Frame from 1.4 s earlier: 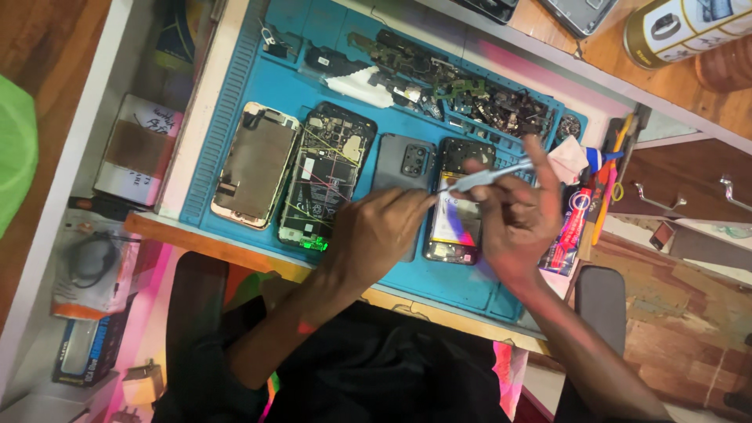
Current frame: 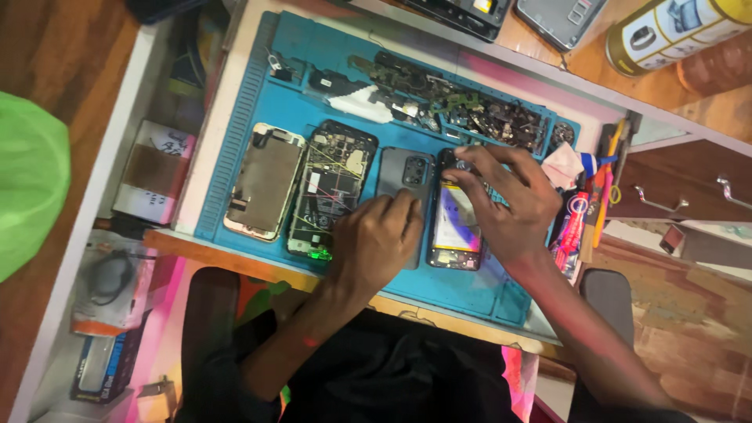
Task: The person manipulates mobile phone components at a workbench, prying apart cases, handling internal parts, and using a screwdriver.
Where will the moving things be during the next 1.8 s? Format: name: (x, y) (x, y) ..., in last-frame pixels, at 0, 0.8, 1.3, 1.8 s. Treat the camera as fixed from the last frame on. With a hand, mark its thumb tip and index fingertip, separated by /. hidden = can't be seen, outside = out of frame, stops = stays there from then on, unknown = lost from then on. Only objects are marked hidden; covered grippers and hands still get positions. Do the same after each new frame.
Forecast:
right hand: (456, 169)/(464, 151) (493, 169)/(480, 142) (500, 171)/(486, 142) (505, 177)/(484, 144)

